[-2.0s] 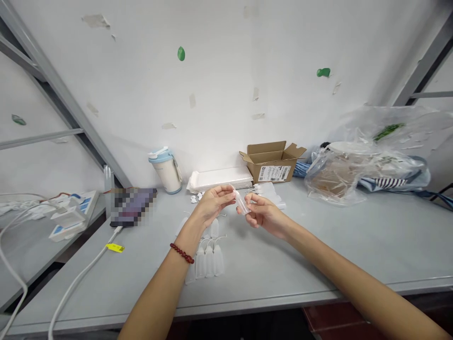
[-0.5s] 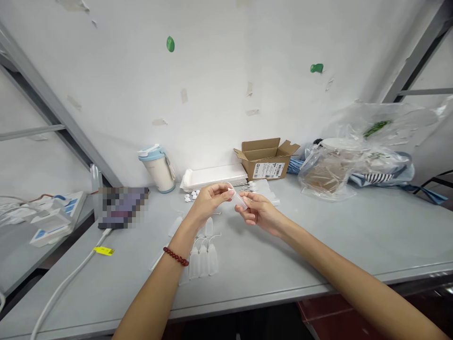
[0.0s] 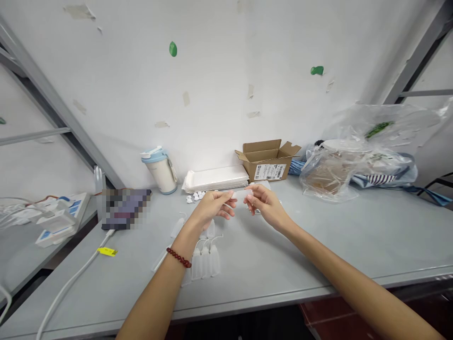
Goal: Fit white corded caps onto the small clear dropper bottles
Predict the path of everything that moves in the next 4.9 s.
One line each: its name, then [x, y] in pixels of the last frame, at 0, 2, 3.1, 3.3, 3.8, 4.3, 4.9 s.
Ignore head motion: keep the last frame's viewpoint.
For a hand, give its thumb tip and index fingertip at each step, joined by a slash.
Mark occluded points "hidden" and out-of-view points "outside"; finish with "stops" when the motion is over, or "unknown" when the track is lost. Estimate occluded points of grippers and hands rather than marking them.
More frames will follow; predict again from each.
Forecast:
small clear dropper bottle: [242, 195] [269, 185] hidden hidden hidden hidden hidden
small clear dropper bottle: [211, 230] [211, 230] [211, 230] [211, 230] [211, 226] [227, 213] [233, 208]
small white bottle cap: hidden hidden hidden hidden [208, 190] [216, 191] [225, 189]
right hand: [246, 195]/[246, 192] [264, 185]/[264, 183] [241, 203]/[235, 199] [216, 231]/[208, 226] [215, 233]/[211, 233] [228, 216]/[223, 213] [232, 210]/[227, 208]

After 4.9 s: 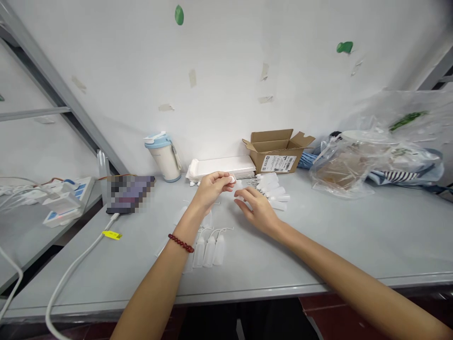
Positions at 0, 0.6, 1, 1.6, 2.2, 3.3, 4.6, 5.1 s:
small clear dropper bottle: [239, 199] [240, 196] [239, 192] [249, 192] [247, 194] [255, 190] [275, 171] hidden
small white bottle cap: [232, 179] [234, 182] [234, 180] [240, 186] [240, 193] [248, 189] [266, 170] hidden
left hand: [234, 179]/[234, 179] [235, 180]/[237, 181] [234, 176]/[238, 180] [243, 185]/[243, 188] [248, 186]/[242, 196] [252, 187]/[250, 201] [214, 178]/[215, 187] [204, 186]/[210, 187]
right hand: [238, 201]/[233, 199] [240, 202]/[235, 203] [241, 200]/[240, 201] [251, 187]/[255, 189] [251, 188]/[255, 192] [256, 179]/[263, 190] [275, 171]/[270, 167] [269, 174]/[265, 169]

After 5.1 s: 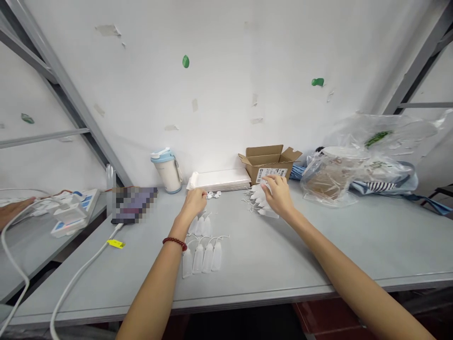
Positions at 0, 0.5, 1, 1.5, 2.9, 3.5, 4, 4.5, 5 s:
small clear dropper bottle: [217, 257] [217, 257] [220, 254] [223, 231] [249, 202] [248, 199] stops
small white bottle cap: hidden hidden hidden [218, 192] [237, 200] [237, 197] [238, 198] stops
left hand: [203, 196]/[208, 197] [205, 202]/[213, 200] [204, 207]/[211, 207] [217, 198]/[220, 191] [238, 197]/[234, 185] [241, 198]/[236, 185] [241, 196]/[239, 191] [243, 199]/[242, 201] [243, 196]/[241, 209]
right hand: [261, 185]/[258, 181] [224, 264]/[212, 251] [222, 269]/[213, 262] [225, 247]/[222, 245] [250, 200]/[250, 202] [250, 195]/[250, 197] stops

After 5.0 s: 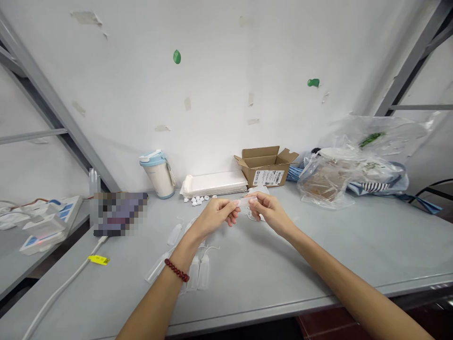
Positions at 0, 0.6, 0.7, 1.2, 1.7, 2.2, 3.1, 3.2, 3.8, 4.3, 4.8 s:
small clear dropper bottle: [246, 202] [245, 205] [245, 206] [247, 204] [266, 187] [262, 180] [260, 183] [260, 185] hidden hidden hidden
small white bottle cap: [238, 207] [239, 210] [238, 210] [241, 208] [259, 189] [254, 179] [252, 184] [253, 186] hidden hidden hidden
left hand: [241, 202]/[240, 216] [244, 206]/[241, 219] [244, 209]/[240, 219] [245, 206]/[241, 221] [225, 193]/[226, 194] [198, 190]/[201, 189] [207, 197]/[210, 201] [209, 198]/[211, 199] [212, 205]/[215, 203] [208, 197]/[208, 193] [217, 202]/[218, 199]
right hand: [248, 199]/[247, 203] [249, 197]/[251, 209] [248, 197]/[254, 211] [249, 196]/[256, 211] [266, 182]/[265, 186] [263, 181]/[259, 177] [263, 183]/[257, 179] [264, 183]/[257, 178] [250, 191]/[246, 188] [214, 275]/[203, 272] [212, 288]/[203, 283]

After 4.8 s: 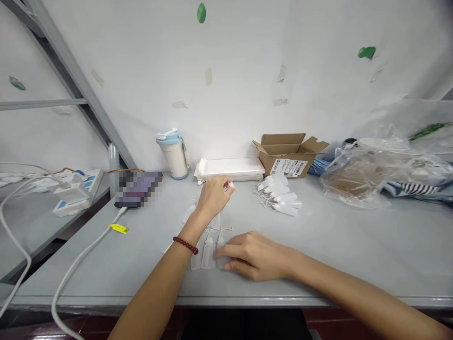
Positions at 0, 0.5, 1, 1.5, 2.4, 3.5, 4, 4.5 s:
small clear dropper bottle: [221, 251] [226, 244] [246, 204] [250, 202] [255, 195] [258, 193] [259, 191] [261, 191]
small white bottle cap: [231, 185] [233, 186] [230, 180] [239, 184] [247, 192] [250, 192] [251, 191] [254, 191]
left hand: [233, 186]/[234, 184] [235, 188]/[236, 184] [233, 181]/[234, 180] [243, 184]/[243, 187] [252, 188]/[250, 194] [255, 187]/[251, 203] [256, 188]/[252, 201] [258, 189]/[255, 202]
right hand: [227, 268]/[217, 262] [228, 264]/[225, 260] [243, 219]/[244, 218] [252, 206]/[250, 208] [264, 187]/[263, 193] [265, 183]/[263, 189] [265, 183]/[264, 188] [268, 180]/[263, 188]

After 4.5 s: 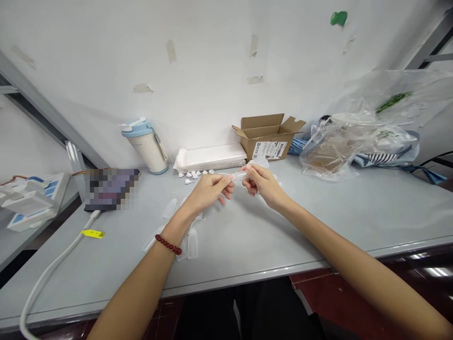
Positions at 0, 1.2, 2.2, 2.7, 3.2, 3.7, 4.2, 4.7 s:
small clear dropper bottle: [240, 177] [248, 165] [252, 155] hidden hidden hidden hidden hidden
small clear dropper bottle: [193, 244] [193, 244] [193, 244] [193, 244] [194, 245] [207, 245] [223, 205] [223, 194]
small white bottle cap: [232, 178] [239, 163] [244, 156] hidden hidden hidden hidden hidden
small white bottle cap: hidden hidden hidden [190, 180] [211, 176] [209, 174] [210, 175] [217, 186]
left hand: [235, 175]/[234, 188] [216, 176]/[218, 179] [186, 185]/[193, 185] [188, 182]/[195, 179] [216, 180]/[217, 177] [215, 177]/[215, 175] [216, 176]/[214, 175] [221, 187]/[221, 182]
right hand: [244, 165]/[241, 174] [249, 162]/[246, 166] [256, 154]/[249, 152] [253, 159]/[247, 159] [194, 260]/[190, 246] [197, 265]/[210, 251] [221, 205]/[221, 204] [224, 201]/[217, 199]

